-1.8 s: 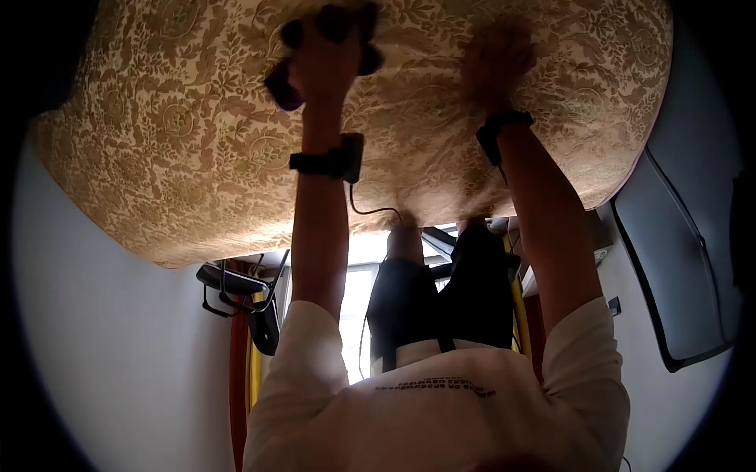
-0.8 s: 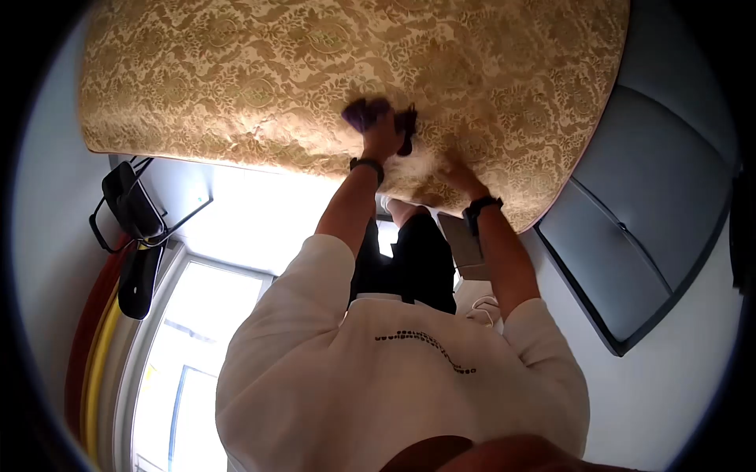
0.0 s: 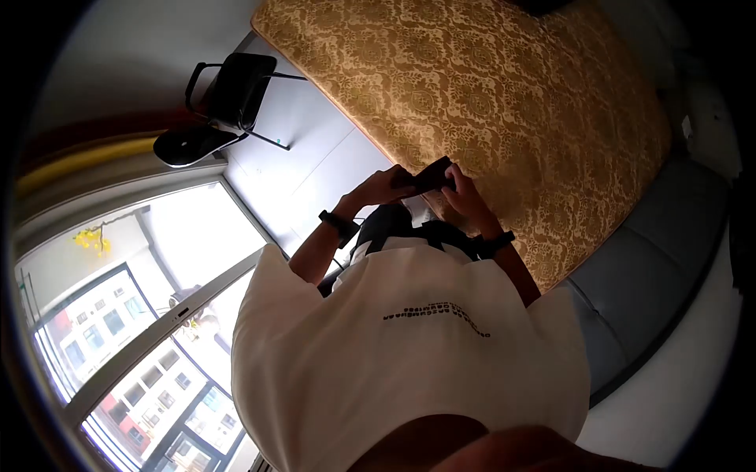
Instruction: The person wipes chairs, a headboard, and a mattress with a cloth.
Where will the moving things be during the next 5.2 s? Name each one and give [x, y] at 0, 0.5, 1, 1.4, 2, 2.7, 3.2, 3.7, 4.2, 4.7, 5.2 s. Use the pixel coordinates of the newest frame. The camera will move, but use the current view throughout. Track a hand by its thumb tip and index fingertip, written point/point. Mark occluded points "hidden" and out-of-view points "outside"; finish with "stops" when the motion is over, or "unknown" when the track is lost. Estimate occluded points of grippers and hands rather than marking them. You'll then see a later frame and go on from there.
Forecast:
dark purple cloth: [425, 178] [277, 162] [193, 156] [175, 157] [165, 159] [170, 152] [186, 166] [183, 154] [176, 153] [189, 151] [173, 154]
left hand: [413, 189]/[406, 178] [271, 161]/[269, 149] [175, 163]/[187, 166] [163, 171]/[165, 167] [157, 161]/[152, 159] [172, 150]/[173, 145] [188, 169]/[189, 150] [189, 169]/[195, 150] [69, 158]/[71, 147] [53, 209]/[49, 205] [50, 217]/[46, 215]
right hand: [442, 187]/[448, 176] [285, 175]/[295, 172] [205, 147]/[205, 134] [187, 142]/[191, 135] [169, 157]/[178, 145] [173, 162]/[177, 154] [182, 184]/[195, 168] [174, 155]/[181, 155] [175, 166]/[178, 149] [189, 160]/[193, 151] [174, 167]/[174, 152]

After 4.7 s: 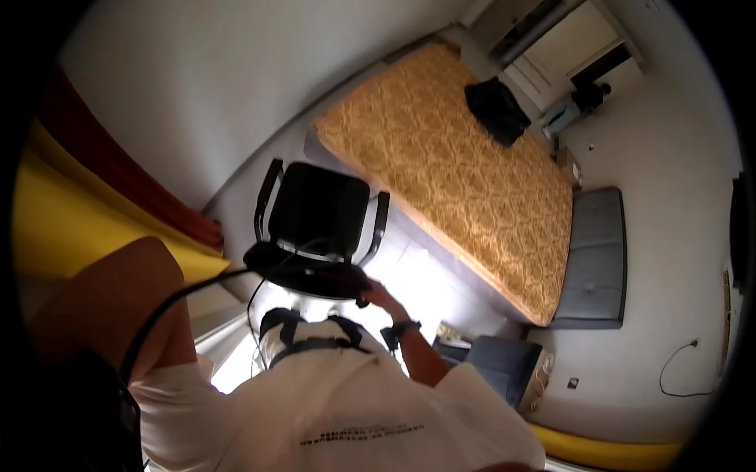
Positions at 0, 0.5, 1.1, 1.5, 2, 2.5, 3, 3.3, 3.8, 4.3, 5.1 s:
dark purple cloth: [345, 281] [328, 285] [309, 286] [317, 285] [285, 281] [307, 277] [247, 265] [256, 255] [245, 261] [251, 266] [273, 285]
right hand: [357, 293]/[353, 282] [337, 306]/[330, 282] [309, 297]/[308, 279] [325, 299]/[321, 281] [292, 290]/[283, 276] [329, 296]/[329, 271] [343, 305]/[343, 279] stops

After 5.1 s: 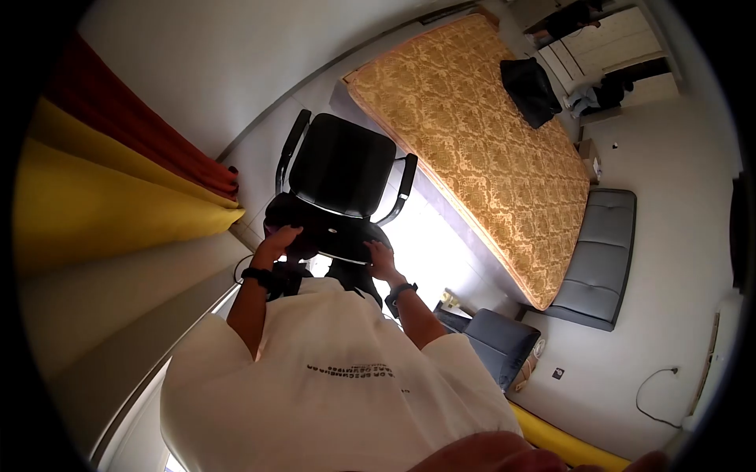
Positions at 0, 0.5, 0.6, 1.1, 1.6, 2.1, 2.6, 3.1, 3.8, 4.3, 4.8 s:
dark purple cloth: [295, 242] [286, 226] [286, 224] [283, 221] [292, 226] [282, 221] [344, 248] [340, 250] [400, 269] [515, 360] [528, 370]
dark grey armless swivel chair: [499, 346] [499, 346] [499, 346] [499, 346] [499, 346] [499, 346] [499, 346] [499, 346] [499, 346] [576, 397] [592, 399]
left hand: [300, 226]/[303, 230] [283, 212]/[273, 209] [281, 209]/[274, 207] [292, 226]/[283, 208] [303, 226]/[304, 212] [283, 207]/[280, 198] [361, 253]/[364, 236] [332, 266]/[349, 243] [399, 273]/[405, 269] [518, 359]/[527, 352] [533, 377]/[531, 372]
right hand: [367, 265]/[365, 241] [366, 265]/[363, 240] [364, 266]/[363, 240] [365, 265]/[363, 241] [365, 265]/[362, 240] [366, 265]/[362, 241] [363, 267]/[361, 241] [351, 270]/[359, 242] [460, 308]/[461, 300] [513, 373]/[519, 376] [514, 374]/[529, 377]

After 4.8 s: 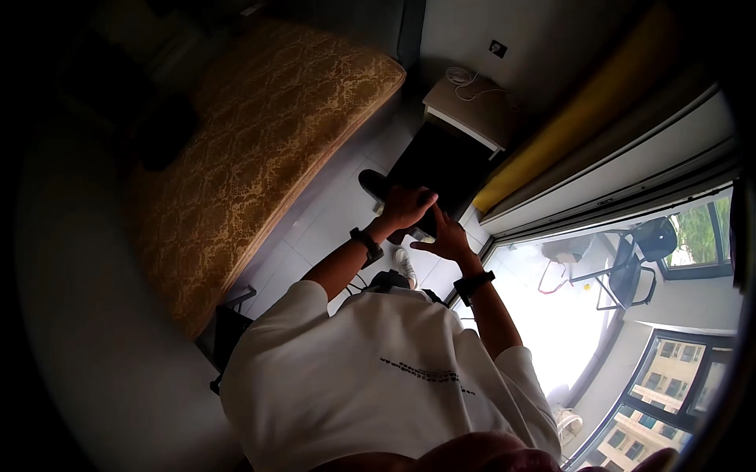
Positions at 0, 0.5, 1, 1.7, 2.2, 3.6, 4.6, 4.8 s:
dark purple cloth: [418, 206] [389, 185] [434, 207] [374, 177] [400, 215] [385, 198] [375, 198] [363, 177]
dark grey armless swivel chair: [428, 179] [432, 169] [426, 175] [436, 166] [438, 165] [434, 162] [433, 172] [434, 172]
left hand: [433, 197]/[430, 192] [385, 170]/[381, 172] [370, 164]/[360, 158] [517, 134]/[512, 77] [543, 137]/[545, 118] [384, 230]/[376, 221] [358, 203]/[355, 198] [344, 169]/[348, 167]
right hand: [414, 243]/[435, 199] [386, 198]/[379, 184] [430, 219]/[421, 196] [379, 196]/[370, 165] [414, 228]/[406, 230] [399, 205]/[380, 196] [397, 192]/[393, 182] [383, 181]/[378, 171]

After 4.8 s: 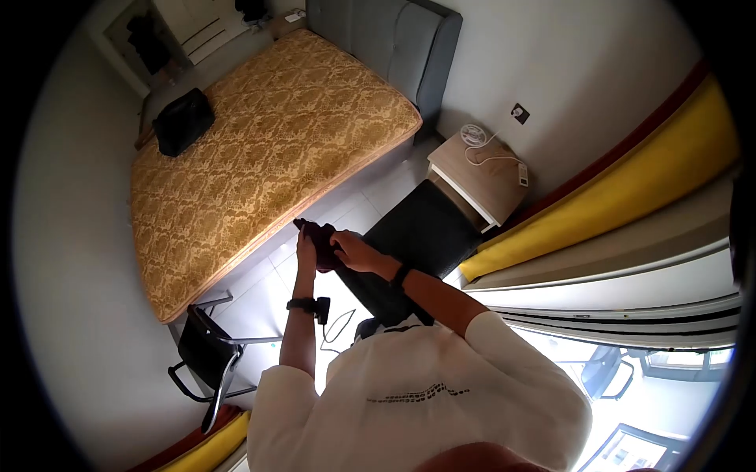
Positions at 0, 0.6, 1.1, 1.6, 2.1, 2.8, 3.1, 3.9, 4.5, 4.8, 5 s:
dark purple cloth: [320, 244] [360, 284] [320, 230] [358, 284] [315, 224] [399, 297] [377, 295] [336, 269] [305, 227] [308, 212] [309, 218]
dark grey armless swivel chair: [402, 248] [402, 230] [395, 228] [388, 228] [389, 237] [392, 236] [396, 235] stops
left hand: [306, 231]/[312, 228] [342, 283]/[335, 278] [304, 223]/[301, 214] [339, 270]/[324, 259] [319, 221]/[294, 215] [398, 310]/[399, 293] [368, 304]/[375, 292] [339, 252]/[334, 252] [298, 215]/[296, 218] [299, 211]/[286, 208] [302, 214]/[300, 216]
right hand: [337, 254]/[333, 244] [386, 286]/[378, 276] [337, 247]/[328, 221] [376, 292]/[363, 273] [323, 238]/[327, 212] [397, 309]/[391, 301] [389, 299]/[383, 288] [349, 270]/[343, 254] [322, 231]/[326, 219] [314, 228]/[328, 210] [315, 232]/[327, 222]

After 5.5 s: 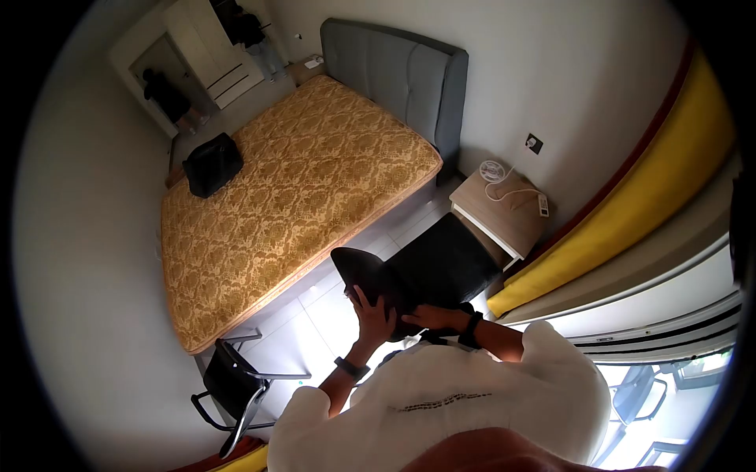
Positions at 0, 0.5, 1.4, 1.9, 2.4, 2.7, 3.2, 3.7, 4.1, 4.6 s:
dark purple cloth: [384, 309] [349, 265] [370, 294] [367, 321] [361, 265] [370, 293] [333, 246] [340, 259] [386, 321] [339, 303]
dark grey armless swivel chair: [417, 274] [419, 277] [416, 278] [416, 270] [418, 267] [414, 263] [400, 266] [391, 268] [383, 264] [392, 261]
left hand: [394, 310]/[383, 297] [362, 268]/[349, 261] [374, 286]/[364, 276] [366, 310]/[355, 309] [349, 293]/[334, 284] [364, 304]/[355, 294] [327, 251]/[326, 243] [337, 271]/[334, 252] [378, 319]/[385, 309] [325, 303]/[317, 305]
right hand: [403, 319]/[412, 322] [379, 291]/[369, 278] [394, 321]/[385, 303] [378, 295]/[367, 290] [396, 265]/[390, 260] [389, 306]/[381, 288] [325, 254]/[337, 246] [356, 277]/[356, 271] [390, 338]/[384, 325] [348, 307]/[352, 280]

